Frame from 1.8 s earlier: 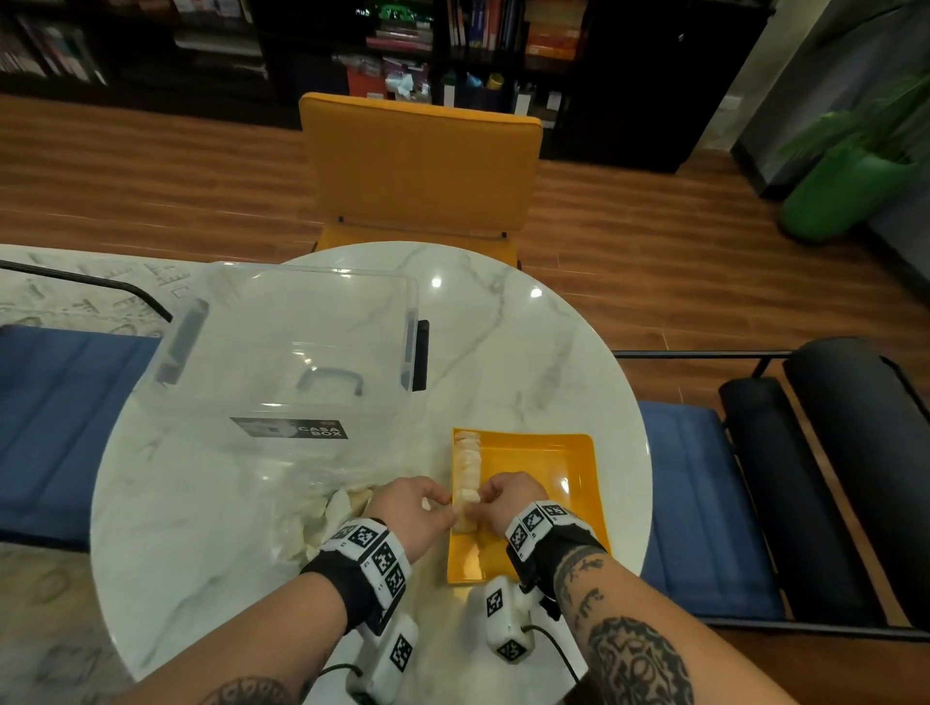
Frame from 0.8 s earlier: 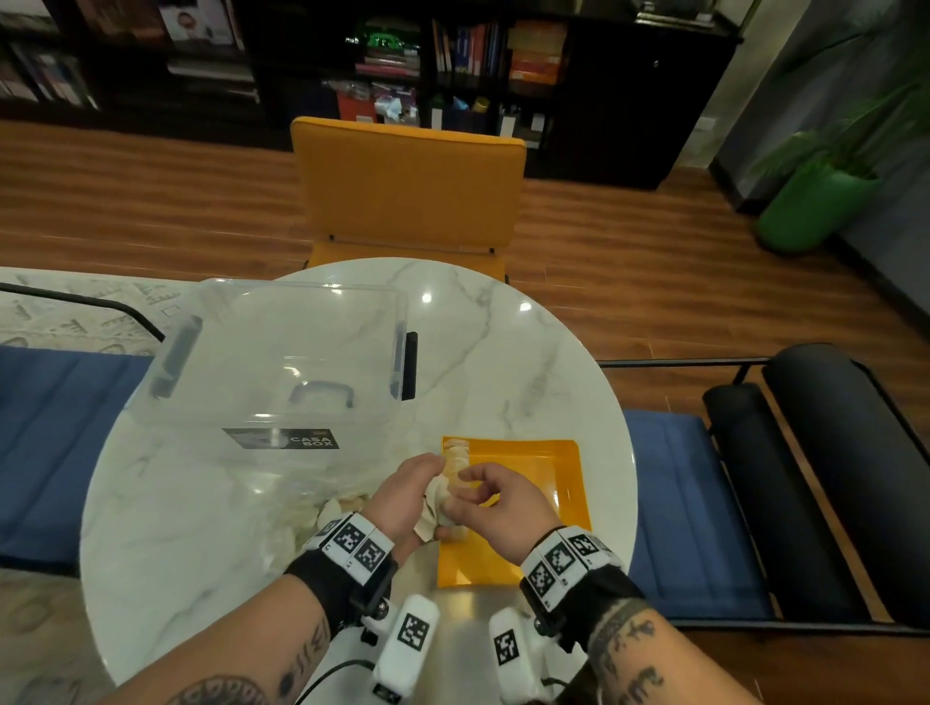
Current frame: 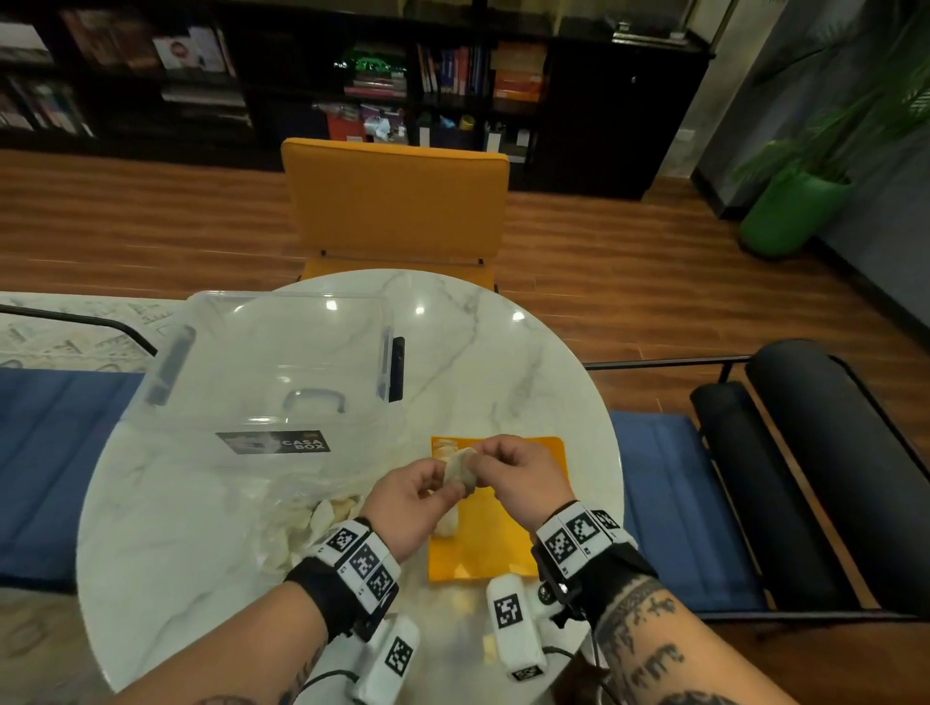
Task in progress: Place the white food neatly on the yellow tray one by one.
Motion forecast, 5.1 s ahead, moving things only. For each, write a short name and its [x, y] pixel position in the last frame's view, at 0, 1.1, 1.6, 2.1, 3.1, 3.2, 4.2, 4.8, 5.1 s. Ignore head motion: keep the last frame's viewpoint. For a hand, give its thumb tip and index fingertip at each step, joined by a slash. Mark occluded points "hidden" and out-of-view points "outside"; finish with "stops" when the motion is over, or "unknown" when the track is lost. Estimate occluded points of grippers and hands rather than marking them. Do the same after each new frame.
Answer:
white food piece: [459, 468] [450, 526] [450, 531] hidden hidden hidden hidden hidden hidden
white food piece: hidden hidden hidden [418, 503] [454, 485] [451, 482] [447, 529] [450, 548] [445, 558]
left hand: [462, 483]/[466, 483] [434, 526]/[428, 512] [435, 522]/[428, 512] [386, 428]/[434, 460] [472, 505]/[471, 492] [470, 498]/[470, 495] [427, 535]/[429, 517] [429, 531]/[428, 514] [377, 495]/[378, 492]
right hand: [467, 458]/[466, 462] [460, 525]/[458, 523] [449, 540]/[462, 538] [456, 479]/[449, 468] [449, 483]/[449, 482] [443, 482]/[446, 468] [449, 528]/[452, 522] [461, 541]/[467, 532] [460, 573]/[470, 577]

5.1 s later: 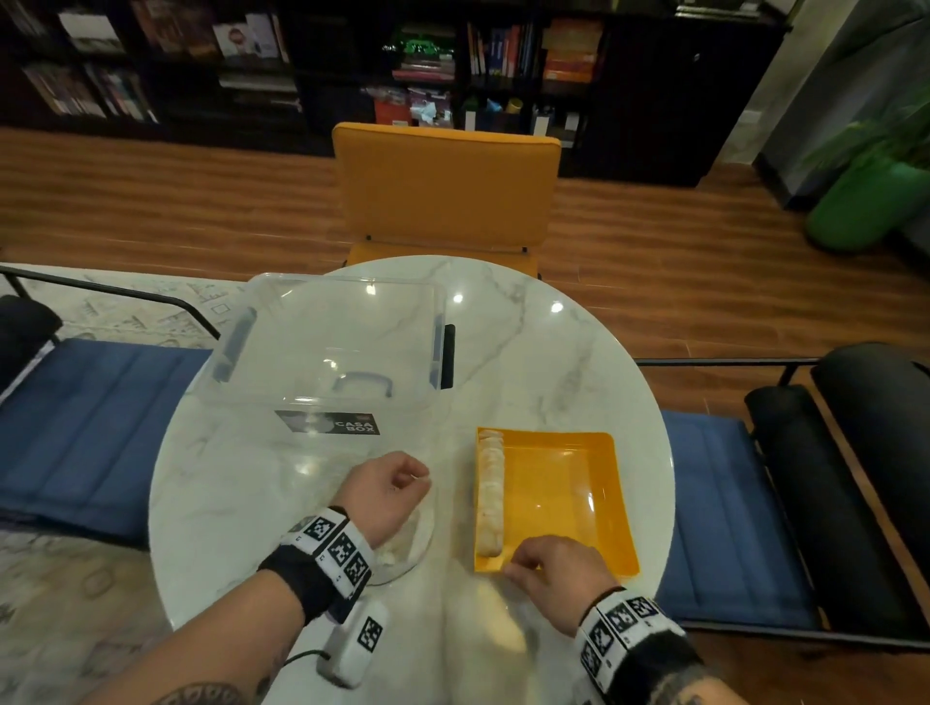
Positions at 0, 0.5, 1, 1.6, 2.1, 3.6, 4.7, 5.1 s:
white food piece: hidden hidden hidden [364, 465] [375, 483] [522, 484] [496, 538] [496, 552]
left hand: [426, 481]/[427, 477] [377, 516]/[381, 473] [368, 490]/[376, 487] [350, 452]/[346, 463] [363, 429]/[376, 448] [497, 475]/[493, 458] [483, 499]/[475, 486] [483, 499]/[475, 491]
right hand: [506, 564]/[515, 568] [508, 562]/[515, 577] [506, 562]/[514, 576] [507, 562]/[515, 578] [505, 564]/[509, 575] [522, 470]/[527, 482] [496, 533]/[497, 528] [499, 542]/[507, 533]

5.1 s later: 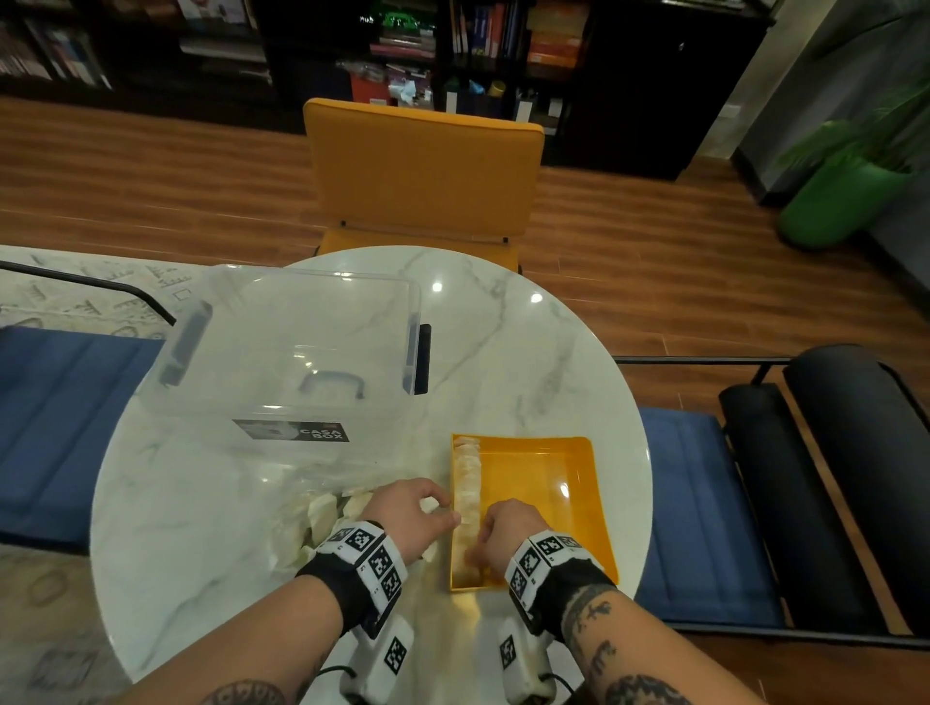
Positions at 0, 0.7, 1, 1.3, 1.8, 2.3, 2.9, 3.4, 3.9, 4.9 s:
white food piece: hidden [471, 493] [483, 484] [504, 444] [489, 468] [491, 461] [490, 457] [491, 455] stops
white food piece: hidden hidden hidden [448, 467] [450, 470] [436, 479] [436, 482] [436, 480] [430, 467] [488, 469]
left hand: [458, 511]/[450, 502] [461, 424]/[475, 475] [456, 426]/[471, 471] [488, 462]/[488, 444] [488, 476]/[472, 490] [461, 480]/[447, 465] [462, 480]/[451, 467] [461, 480]/[451, 469] [475, 473]/[442, 472] [519, 505]/[503, 479]
right hand: [475, 554]/[483, 544] [456, 500]/[482, 496] [488, 494]/[503, 478] [517, 462]/[519, 465] [490, 485]/[492, 486] [490, 472]/[505, 472] [494, 462]/[506, 464] [484, 453]/[504, 459] [497, 455]/[510, 456] [500, 446]/[512, 457]

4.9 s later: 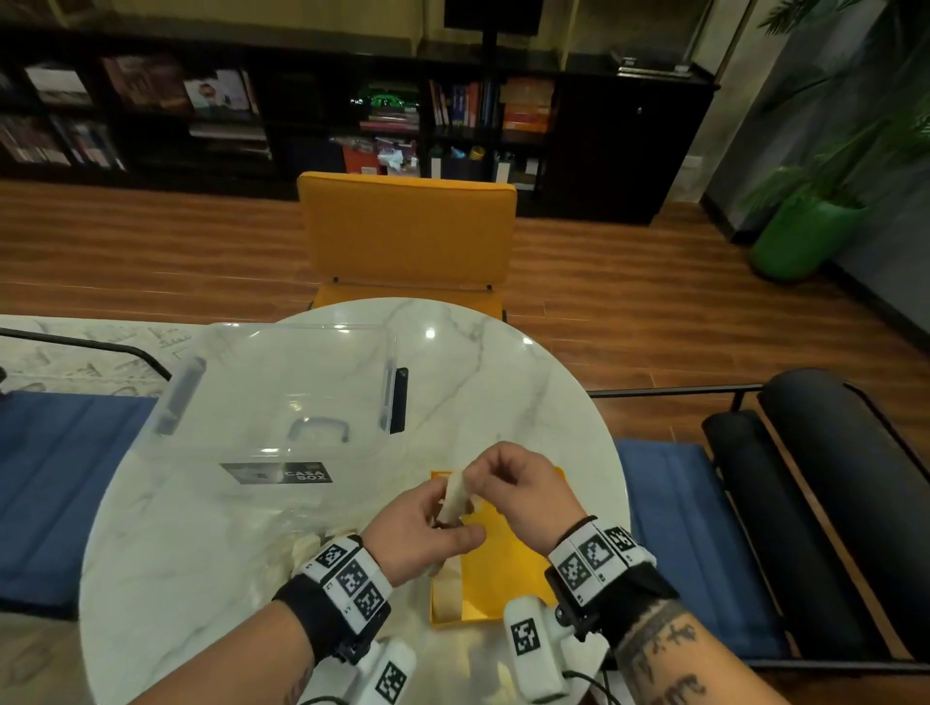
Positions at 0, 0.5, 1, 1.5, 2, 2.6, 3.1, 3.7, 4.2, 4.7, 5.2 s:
white food piece: [455, 497] [470, 503] [476, 509] [474, 496] [470, 496] hidden hidden hidden [472, 496] stops
white food piece: hidden hidden hidden hidden hidden [439, 514] [480, 493] [479, 504] [483, 530] [472, 514] [473, 507]
left hand: [483, 530]/[472, 508] [469, 518]/[465, 521] [444, 535]/[428, 520] [443, 537]/[429, 525] [443, 537]/[428, 526] [432, 465]/[453, 486] [475, 475]/[472, 488] [482, 518]/[477, 495] [452, 524]/[447, 524] [444, 545]/[429, 527] [445, 543]/[431, 527]
right hand: [465, 475]/[475, 484] [468, 514]/[476, 511] [475, 515]/[485, 515] [474, 507]/[492, 502] [481, 489]/[485, 489] [432, 537]/[443, 503] [473, 506]/[486, 503] [485, 490]/[490, 499] [485, 515]/[487, 519] [477, 507]/[482, 502] [486, 501]/[491, 496]

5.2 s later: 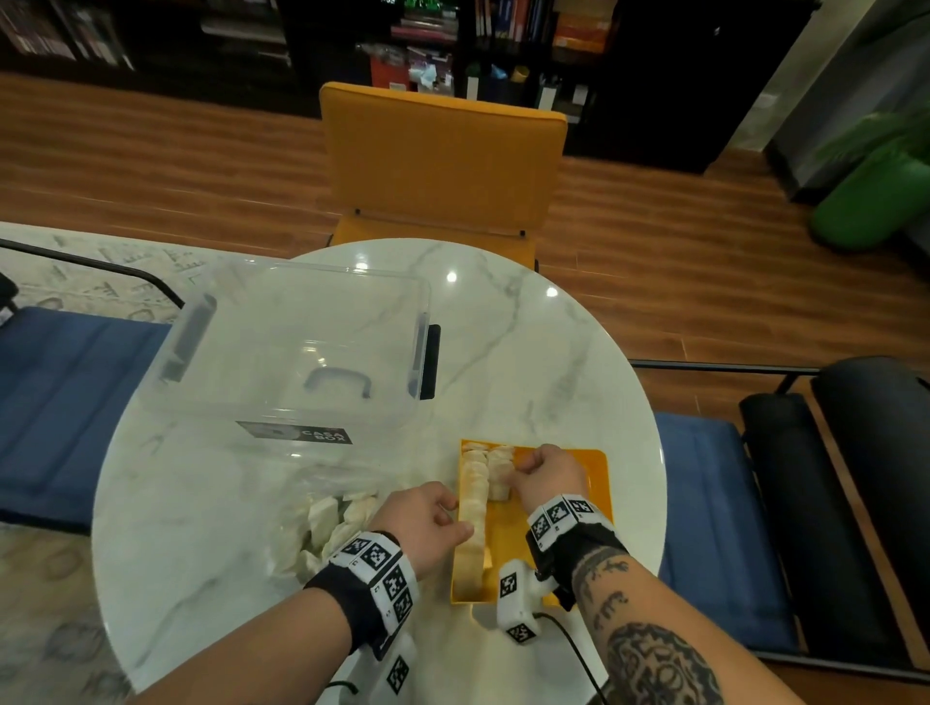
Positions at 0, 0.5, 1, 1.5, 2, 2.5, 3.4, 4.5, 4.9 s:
white food piece: hidden hidden [473, 519] [509, 485] [514, 531] [516, 568] [507, 574] [512, 507] [505, 500]
left hand: [472, 520]/[456, 500] [439, 451]/[453, 477] [454, 441]/[489, 471] [502, 505]/[497, 508] [463, 504]/[453, 483] [467, 512]/[453, 488] [468, 505]/[457, 469] [471, 499]/[459, 456] [468, 506]/[452, 468]
right hand: [515, 475]/[521, 471] [509, 475]/[519, 472] [480, 506]/[482, 511] [506, 489]/[513, 471] [514, 532]/[517, 519] [512, 525]/[516, 508] [521, 560]/[506, 553] [517, 493]/[517, 496] [510, 483]/[513, 481]

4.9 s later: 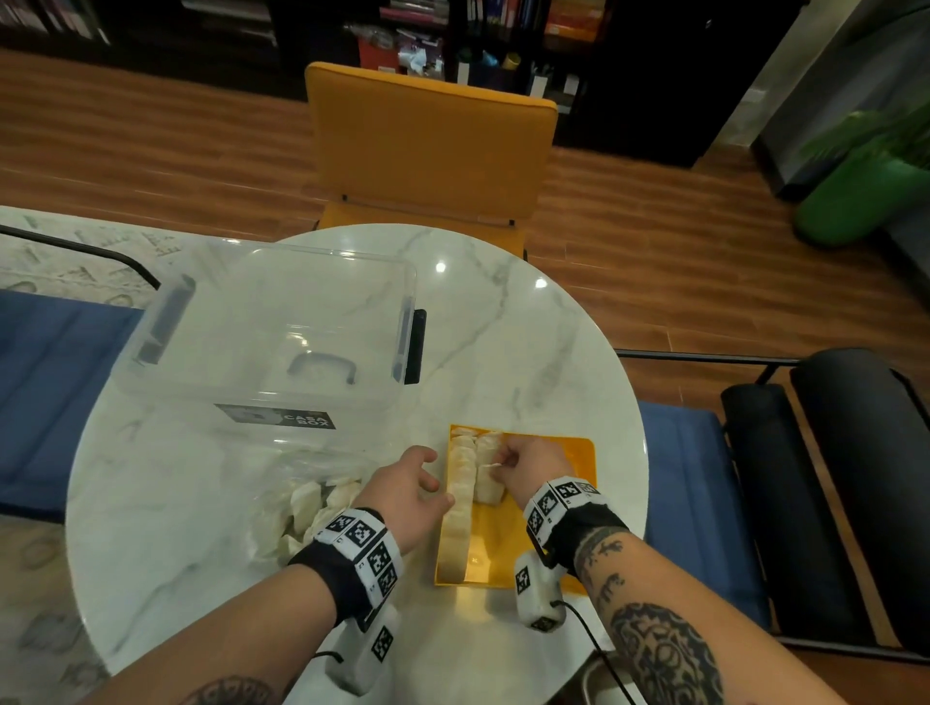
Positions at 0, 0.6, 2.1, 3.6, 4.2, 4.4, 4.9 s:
handful of white food pieces: hidden hidden [325, 515] [306, 492] [274, 481] [288, 484] [291, 467]
left hand: [452, 491]/[437, 453] [452, 492]/[438, 466] [333, 526]/[332, 515] [323, 488]/[318, 492] [297, 476]/[287, 475] [307, 485]/[304, 480] [309, 472]/[307, 483]
right hand: [495, 468]/[497, 467] [491, 484]/[509, 474] [480, 570]/[480, 580] stops

